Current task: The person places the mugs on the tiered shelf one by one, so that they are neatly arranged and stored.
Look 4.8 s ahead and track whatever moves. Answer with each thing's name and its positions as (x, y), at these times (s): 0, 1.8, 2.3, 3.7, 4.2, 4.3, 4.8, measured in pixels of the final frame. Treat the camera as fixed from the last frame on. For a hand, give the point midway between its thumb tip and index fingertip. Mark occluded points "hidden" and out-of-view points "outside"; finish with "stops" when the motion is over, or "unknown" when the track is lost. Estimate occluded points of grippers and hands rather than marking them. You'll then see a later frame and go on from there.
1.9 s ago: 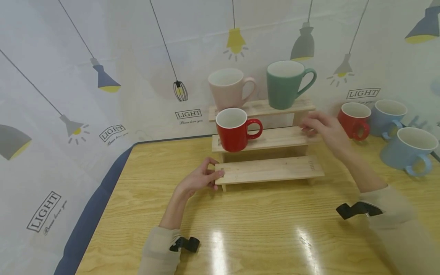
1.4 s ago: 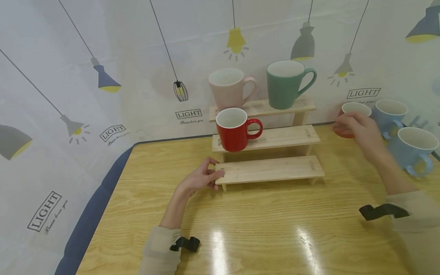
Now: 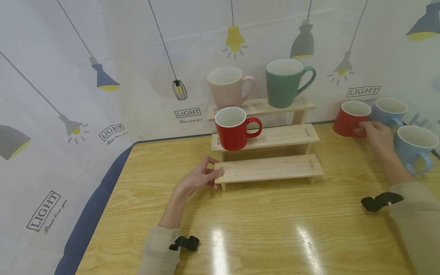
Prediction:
large red mug: (353, 119) hidden (353, 118) (320, 121) (299, 123) (297, 123) (293, 121)

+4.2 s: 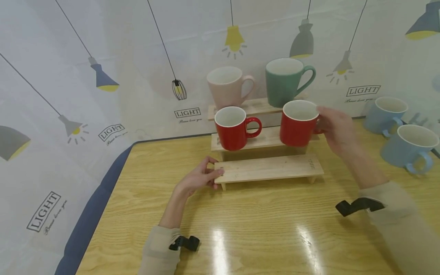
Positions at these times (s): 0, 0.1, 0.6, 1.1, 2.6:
right hand: (311, 112) (308, 112) (304, 113) (303, 111) (336, 114)

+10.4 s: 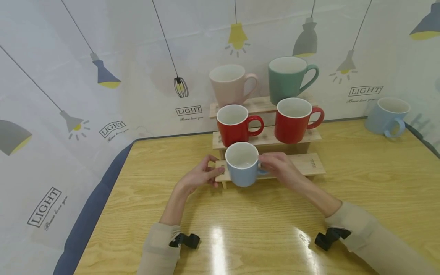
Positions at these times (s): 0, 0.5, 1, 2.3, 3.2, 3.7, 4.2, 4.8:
right hand: (256, 159) (252, 158) (256, 160) (295, 151) (357, 137) (383, 135) (393, 128) (388, 122)

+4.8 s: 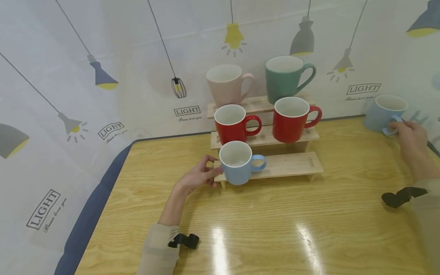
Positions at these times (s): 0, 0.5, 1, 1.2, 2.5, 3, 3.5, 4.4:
large light blue mug: (386, 113) (387, 115) (388, 120) (388, 121) (375, 119) (362, 124) (345, 139) (307, 156)
right hand: (386, 120) (382, 125) (380, 129) (382, 128) (387, 126) (375, 131) (366, 145) (323, 159)

